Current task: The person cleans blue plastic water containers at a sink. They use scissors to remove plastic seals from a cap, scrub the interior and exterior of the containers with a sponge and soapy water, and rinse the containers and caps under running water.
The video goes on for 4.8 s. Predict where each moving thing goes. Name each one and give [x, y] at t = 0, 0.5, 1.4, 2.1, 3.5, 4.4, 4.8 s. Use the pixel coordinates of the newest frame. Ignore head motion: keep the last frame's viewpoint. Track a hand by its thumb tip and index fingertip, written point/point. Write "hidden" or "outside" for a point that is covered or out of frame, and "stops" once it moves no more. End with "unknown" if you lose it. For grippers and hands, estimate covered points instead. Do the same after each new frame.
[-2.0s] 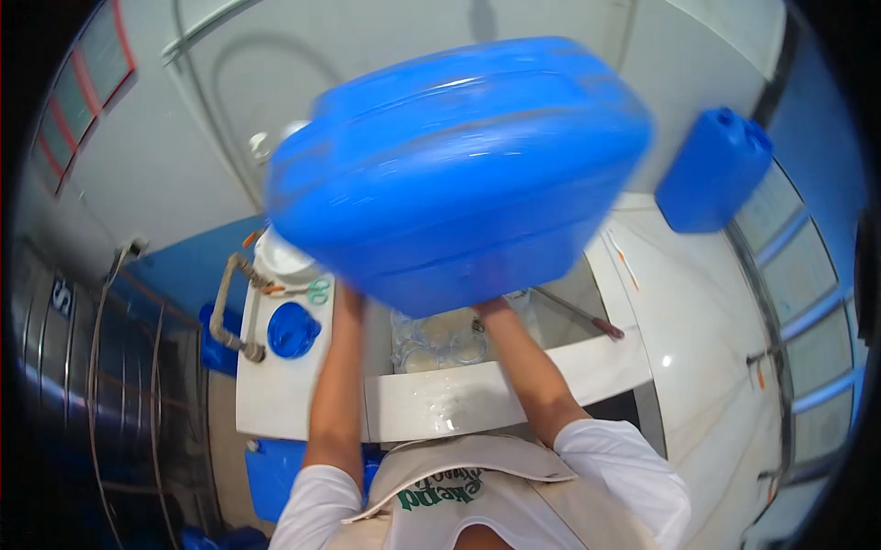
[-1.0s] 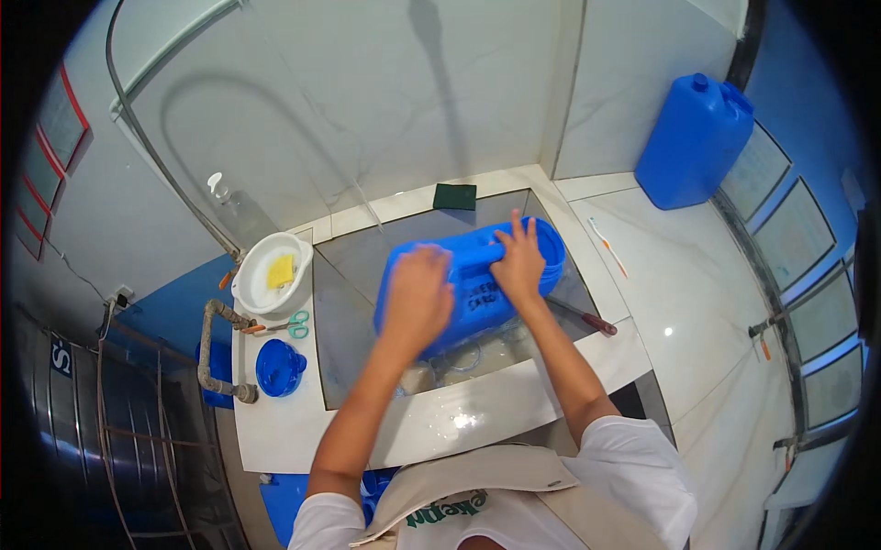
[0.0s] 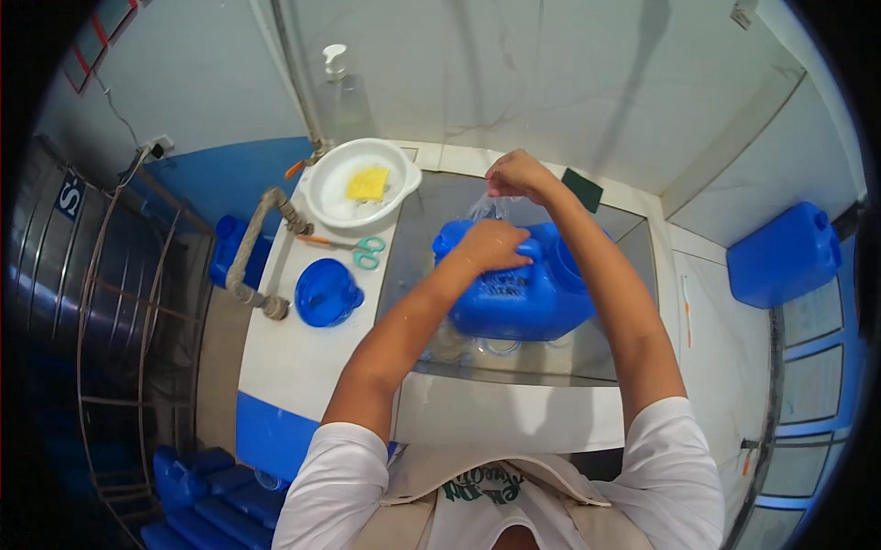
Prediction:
blue plastic water container: [520, 282] [503, 329] [419, 281] [411, 282] [488, 337] [521, 275] [525, 280]
teal-handled scissors: [358, 250] [358, 258] [610, 234] [629, 291] [652, 257] [672, 280] [672, 280]
left hand: [519, 260]/[512, 239] [485, 330]/[483, 309] [258, 269]/[244, 249] [256, 247]/[239, 237] [434, 301]/[417, 323] [508, 229]/[506, 212] [514, 234]/[515, 219]
right hand: [478, 183]/[476, 187] [377, 260]/[386, 253] [588, 239]/[592, 226] [597, 284]/[601, 278] [649, 256]/[658, 259] [489, 164]/[485, 173] [493, 178]/[494, 198]

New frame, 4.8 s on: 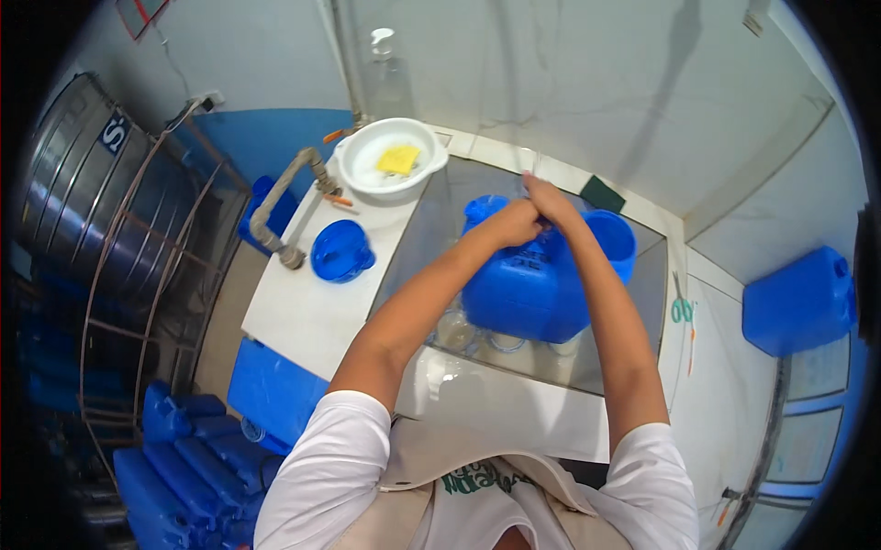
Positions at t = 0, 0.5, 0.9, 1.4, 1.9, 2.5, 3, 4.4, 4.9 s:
blue plastic water container: [541, 275] [554, 297] [584, 321] [585, 317] [577, 299] [573, 303] [573, 309] [559, 331] [559, 331]
small blue cap: [366, 257] [449, 232] [517, 214] [535, 198] [521, 241] [524, 244] [525, 257] [540, 341] [540, 341]
large blue screw lid: [340, 252] [340, 252] [340, 252] [340, 252] [340, 252] [340, 252] [340, 252] [526, 206] [515, 212]
left hand: [538, 228]/[542, 215] [376, 264]/[384, 251] [515, 207]/[516, 200] [528, 192]/[533, 191] [539, 241]/[526, 238] [534, 259]/[533, 226] [530, 268]/[531, 237] [509, 180]/[518, 185] [517, 180]/[519, 189]
right hand: [529, 173]/[527, 193] [570, 242]/[576, 259] [598, 291]/[599, 304] [592, 290]/[594, 302] [584, 247]/[584, 262] [577, 249]/[578, 264] [580, 258]/[581, 271] [526, 157]/[519, 162] [528, 161]/[530, 168]

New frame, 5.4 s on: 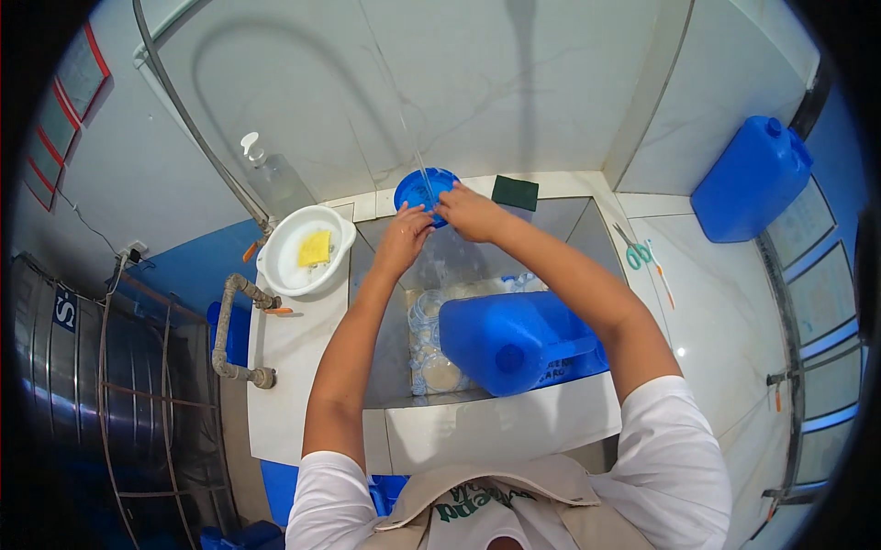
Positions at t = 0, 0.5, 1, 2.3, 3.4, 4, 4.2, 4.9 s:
blue plastic water container: [520, 341] [520, 341] [514, 340] [501, 315] [504, 317] [500, 318] [512, 314] [772, 242]
large blue screw lid: [428, 197] [435, 202] [431, 214] [564, 232] [574, 293] [550, 299] [557, 274] [831, 208]
left hand: [430, 233]/[429, 222] [536, 335]/[539, 318] [559, 348]/[561, 340] [490, 313]/[483, 297] [493, 319]/[488, 307] [488, 316]/[483, 303] [506, 310]/[500, 297] [816, 209]/[798, 175]
right hand: [444, 219]/[429, 208] [447, 233]/[426, 227] [451, 237]/[433, 234] [584, 219]/[572, 209] [528, 330]/[537, 275] [551, 338]/[529, 296] [550, 292]/[571, 249] [666, 326]/[724, 315]

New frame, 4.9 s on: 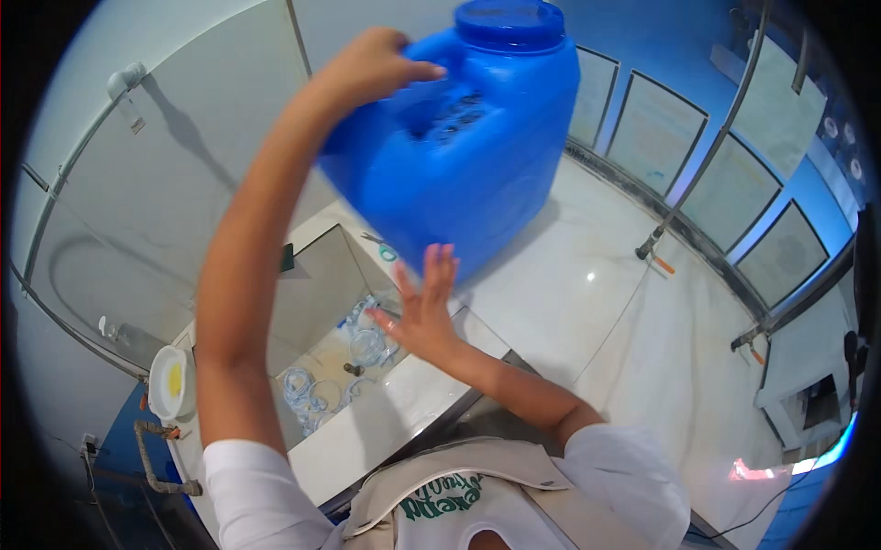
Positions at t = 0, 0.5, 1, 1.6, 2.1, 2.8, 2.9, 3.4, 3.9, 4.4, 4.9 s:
blue plastic water container: [461, 144] [550, 133] [548, 126] stops
blue plastic water container: outside outside outside outside outside outside hidden [192, 409] [313, 363] [315, 369] [327, 372]
teal-handled scissors: [383, 247] [383, 247] [383, 247] [383, 247] [383, 247] [383, 247] [383, 247] [383, 247] [380, 247] [284, 333] [287, 331]
left hand: [438, 74]/[410, 65] [499, 75]/[503, 71] [305, 317]/[305, 310] outside [373, 548]/[367, 548] unknown
right hand: [379, 306]/[401, 264] [516, 173]/[570, 150] [462, 184]/[489, 159] [253, 486]/[245, 469] [248, 468]/[243, 449] [248, 477]/[246, 463] [245, 480]/[242, 469] [371, 260]/[369, 256] [386, 247]/[394, 239] [294, 337]/[305, 329] [297, 337]/[311, 330]

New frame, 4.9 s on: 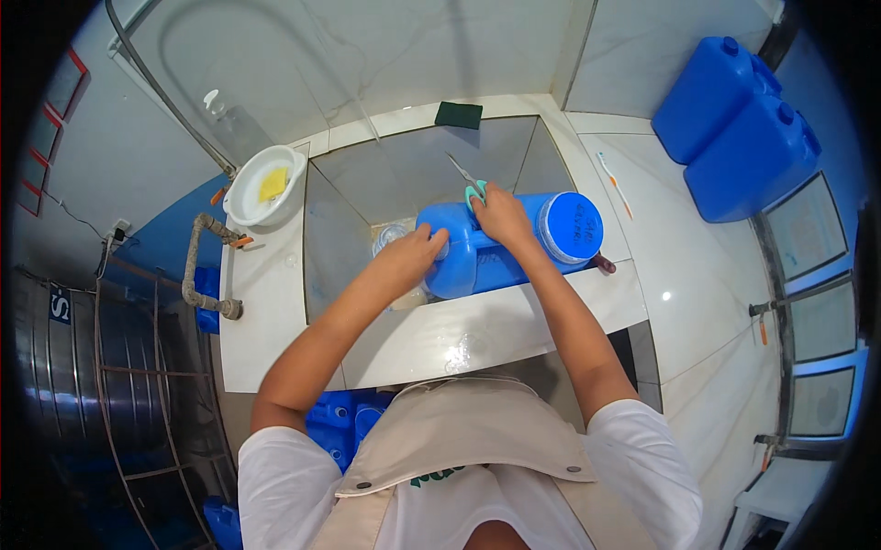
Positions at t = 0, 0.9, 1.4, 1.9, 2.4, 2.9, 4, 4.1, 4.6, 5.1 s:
blue plastic water container: [502, 247] [504, 244] [462, 245] [462, 245] [462, 245] [462, 245] [462, 245] [462, 245] [379, 264] [377, 270]
teal-handled scissors: [472, 186] [479, 183] [455, 207] [369, 262] [370, 237] [328, 240] [467, 135] [532, 144] [483, 207] [370, 194]
small purple cap: [438, 247] [436, 246] [378, 241] [350, 239] [351, 247] [332, 258] [291, 266] [275, 286] stops
large blue screw lid: [573, 227] [573, 227] [573, 227] [573, 227] [573, 227] [573, 227] [573, 227] [573, 227] [446, 249] [423, 254]
small plastic cap seal: hidden [442, 246] [383, 240] [351, 231] [354, 242] [335, 251] [432, 177] hidden hidden hidden
large plastic lid seal: [545, 232] [545, 232] [545, 232] [545, 232] [545, 232] [545, 232] [545, 232] [545, 232] [471, 245] [455, 265]
left hand: [450, 258]/[430, 245] [441, 238]/[429, 260] [390, 238]/[391, 232] [358, 241]/[355, 227] [360, 253]/[356, 242] [349, 255]/[340, 241] [302, 256]/[295, 255] [287, 269]/[283, 270] [419, 218]/[421, 205] [409, 287]/[391, 269]
right hand: [475, 196]/[490, 197] [479, 195]/[494, 198] [447, 201]/[456, 221] [381, 252]/[384, 284] [366, 246]/[376, 243] [351, 244]/[345, 232] [475, 150]/[486, 141] [535, 157]/[547, 155] [474, 217]/[483, 211] [372, 198]/[375, 208]

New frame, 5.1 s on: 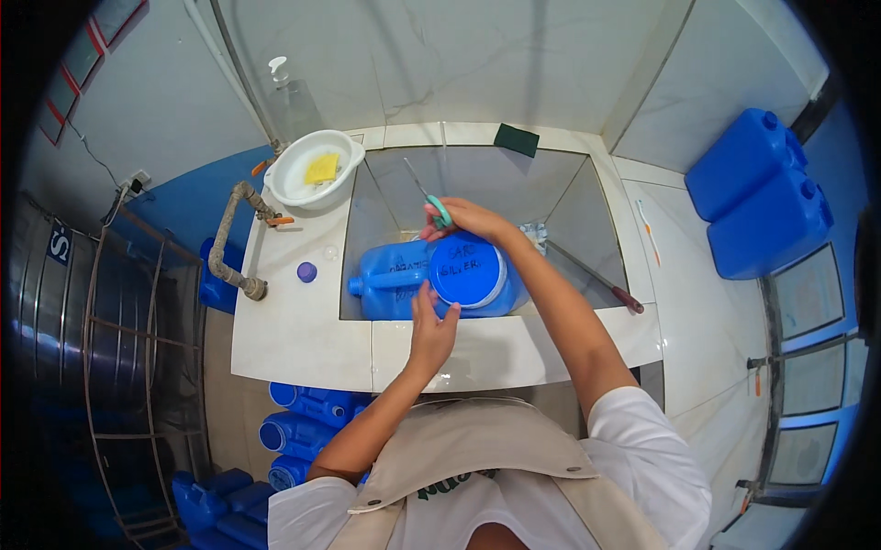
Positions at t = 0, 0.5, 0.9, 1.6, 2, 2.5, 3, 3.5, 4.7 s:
teal-handled scissors: [431, 202] [485, 237] [445, 208] [410, 276] [396, 228] [369, 225] [523, 146] [409, 207] [313, 243]
large blue screw lid: [465, 269] [465, 271] [394, 261] [377, 260] [386, 282] [375, 270] [366, 209] [316, 242] [336, 195]
yellow sponge: [322, 168] [322, 168] [322, 168] [322, 168] [322, 168] [322, 168] [322, 168] [322, 168] [372, 191]
large plastic lid seal: [496, 285] [440, 253] [382, 221] [366, 225] [372, 244] [361, 237] [469, 186] hidden hidden
left hand: [451, 300]/[432, 279] [456, 245]/[436, 240] [393, 239]/[387, 233] [378, 238]/[370, 221] [390, 249]/[387, 238] [384, 241]/[379, 228] [370, 239]/[360, 226] [325, 248]/[322, 241] [340, 190]/[369, 181]
right hand: [429, 206]/[427, 216] [470, 244]/[487, 229] [435, 216]/[431, 226] [403, 279]/[413, 306] [409, 234]/[412, 217] [392, 230]/[388, 215] [513, 155]/[516, 151] [413, 210]/[421, 191] [373, 197]/[364, 183]

